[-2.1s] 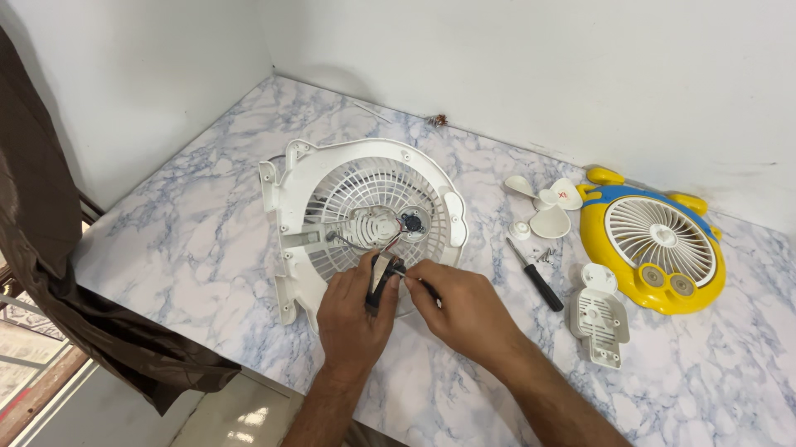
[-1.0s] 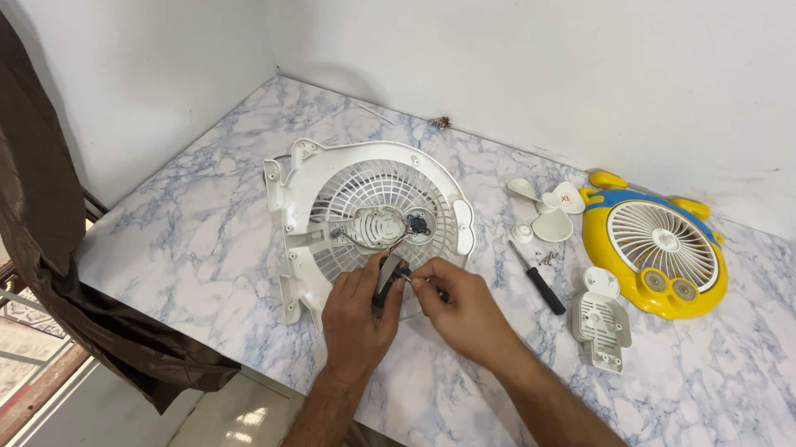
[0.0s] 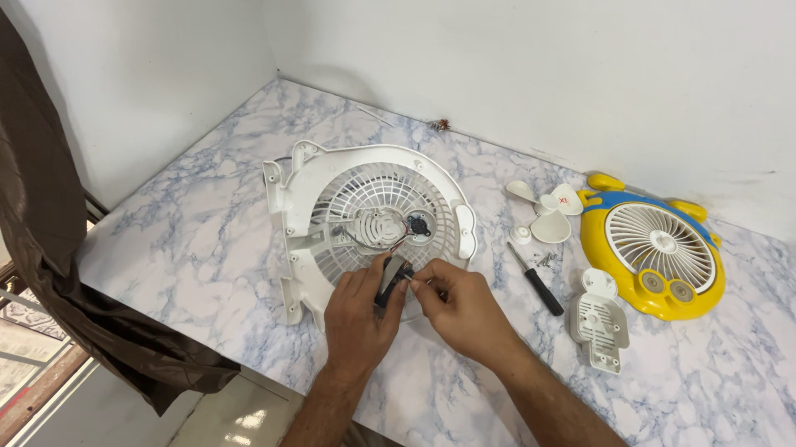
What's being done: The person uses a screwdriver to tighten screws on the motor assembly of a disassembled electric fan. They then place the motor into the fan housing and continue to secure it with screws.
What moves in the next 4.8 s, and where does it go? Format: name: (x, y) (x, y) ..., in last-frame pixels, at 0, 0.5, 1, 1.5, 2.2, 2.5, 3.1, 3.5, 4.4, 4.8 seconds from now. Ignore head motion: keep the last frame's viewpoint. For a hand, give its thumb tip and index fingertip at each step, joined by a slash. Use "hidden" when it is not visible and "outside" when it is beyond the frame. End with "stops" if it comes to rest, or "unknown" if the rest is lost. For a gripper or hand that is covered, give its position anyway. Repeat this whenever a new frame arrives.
small black-handled screwdriver: (434, 288) (422, 290) (429, 289) (435, 288) (449, 287) (445, 269) (442, 276) (426, 278) (419, 278) (418, 275)
right hand: (415, 285)/(414, 288) (418, 296)/(418, 287) (428, 298)/(416, 269) (413, 284)/(405, 283) (436, 289)/(448, 264) (420, 283)/(428, 259) (432, 283)/(421, 251) (440, 299)/(416, 267) (437, 298)/(417, 271) (443, 301)/(417, 269)

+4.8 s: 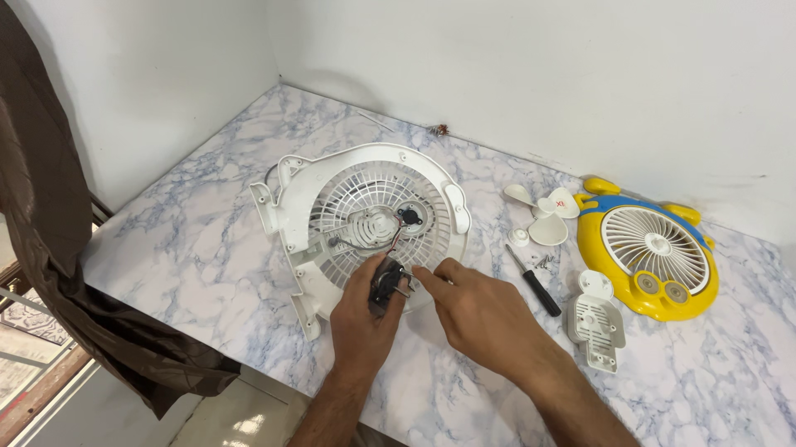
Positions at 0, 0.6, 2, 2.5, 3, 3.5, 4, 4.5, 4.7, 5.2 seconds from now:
small black-handled screwdriver: (420, 277) (431, 285) (442, 283) (438, 287) (433, 291) (430, 285) (433, 288) (436, 291) stops
right hand: (445, 302)/(420, 271) (444, 305)/(420, 270) (422, 281)/(415, 288) (441, 300)/(421, 267) (419, 289)/(414, 279) (426, 281)/(412, 293) (438, 300)/(427, 275) (423, 289)/(419, 289) (419, 281)/(413, 290) (440, 304)/(426, 276)

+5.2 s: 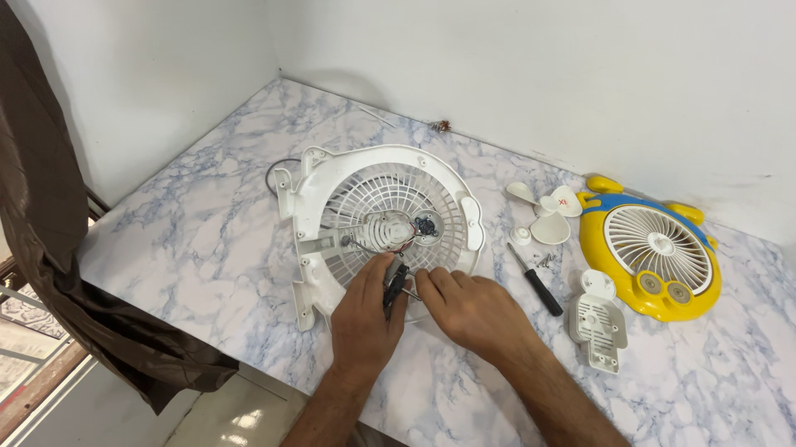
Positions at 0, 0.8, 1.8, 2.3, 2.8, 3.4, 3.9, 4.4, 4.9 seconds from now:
dark fan motor with yellow coil: (394, 283) (394, 281) (378, 281) (404, 261) (410, 253) (381, 265) (378, 282) (381, 290) (382, 296)
small black-handled screwdriver: (442, 283) (440, 284) (418, 286) (460, 272) (462, 267) (446, 286) (455, 278) (494, 291) (517, 304)
left hand: (402, 292)/(386, 253) (399, 291)/(389, 255) (370, 274)/(368, 255) (399, 293)/(369, 245) (404, 292)/(381, 245) (395, 284)/(358, 242) (406, 294)/(356, 247) (402, 300)/(365, 256) (411, 302)/(365, 265)
right hand: (442, 300)/(428, 273) (425, 281)/(416, 289) (390, 321)/(406, 265) (426, 277)/(447, 273) (427, 270)/(453, 269) (420, 290)/(433, 285) (435, 281)/(439, 280) (485, 299)/(483, 295) (510, 312)/(513, 299)

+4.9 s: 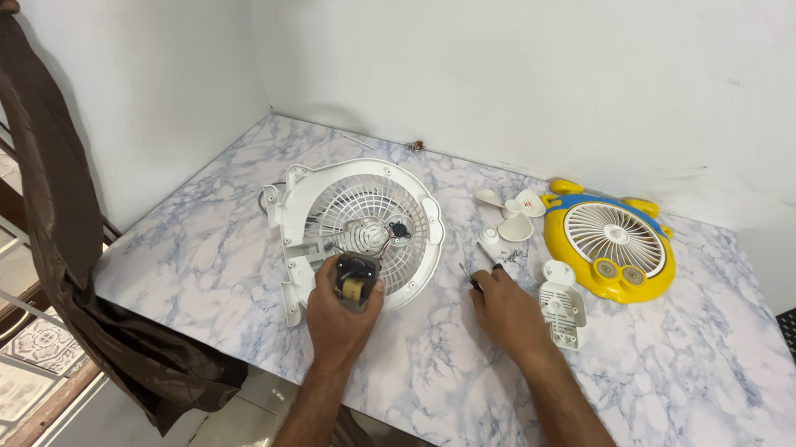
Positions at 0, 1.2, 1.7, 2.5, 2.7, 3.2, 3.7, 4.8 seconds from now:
dark fan motor with yellow coil: (354, 281) (340, 251) (353, 250) (364, 249) (364, 253) (351, 245) (358, 252) (375, 277)
white fan housing with grille: (359, 238) (359, 242) (362, 281) stops
left hand: (380, 284)/(339, 255) (359, 263)/(333, 225) (367, 274)/(348, 226) (359, 273)/(354, 222) (375, 272)/(358, 237) (343, 236)/(347, 228) (346, 233)/(359, 256) (375, 297)/(372, 262)
right hand: (473, 292)/(476, 282) (398, 304)/(400, 282) (433, 314)/(425, 290) (430, 320)/(426, 292) stops

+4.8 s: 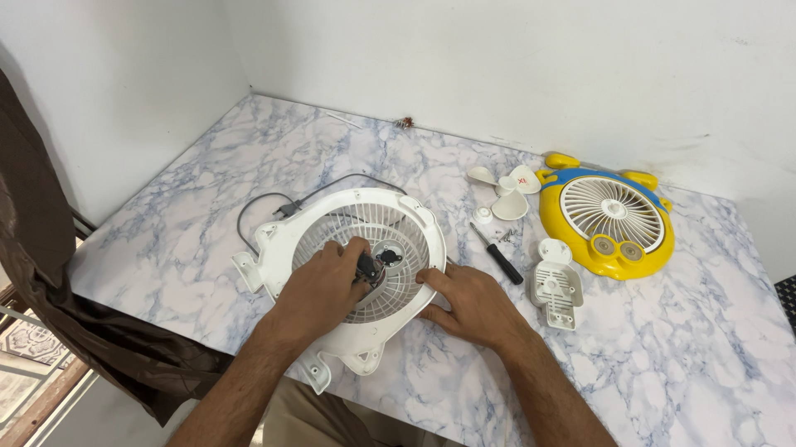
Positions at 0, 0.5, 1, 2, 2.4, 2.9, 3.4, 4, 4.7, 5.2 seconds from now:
left hand: (365, 287)/(361, 250) (366, 282)/(363, 246) (371, 289)/(368, 250) (367, 290)/(349, 277) (368, 289)/(353, 272) (372, 282)/(352, 266) (339, 268)/(347, 244) (361, 300)/(359, 266) (364, 302)/(360, 261) (364, 305)/(364, 266)
right hand: (419, 314)/(422, 278) (417, 314)/(420, 278) (418, 313)/(421, 279) (419, 313)/(421, 277) (420, 313)/(421, 277) (413, 305)/(416, 259) (441, 253)/(439, 224) (435, 281)/(443, 223) stops

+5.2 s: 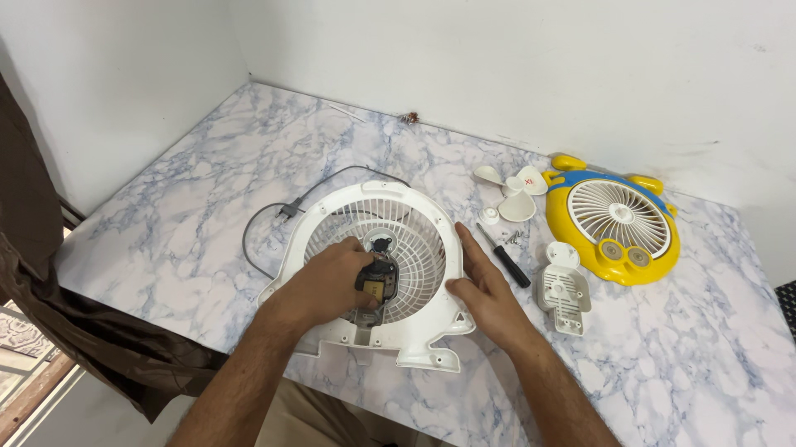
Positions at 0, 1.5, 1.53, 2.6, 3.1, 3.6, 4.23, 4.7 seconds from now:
dark fan motor with yellow coil: (376, 282) (381, 271) (382, 268) (392, 265) (365, 280) (355, 268) stops
white fan housing with grille: (373, 271) (381, 261) (382, 257) (393, 256) (365, 266) (354, 260) stops
left hand: (374, 311)/(374, 270) (315, 248)/(302, 218) (316, 246)/(302, 215) (325, 248)/(305, 209) (298, 252)/(290, 215) (297, 234)/(284, 199) (413, 358)/(385, 314) (391, 349)/(378, 320)
right hand: (451, 286)/(457, 228) (461, 273)/(463, 222) (463, 272)/(465, 223) (475, 268)/(477, 224) (447, 276)/(443, 242) (439, 281)/(435, 243) (444, 268)/(441, 245) (511, 279)/(514, 257)

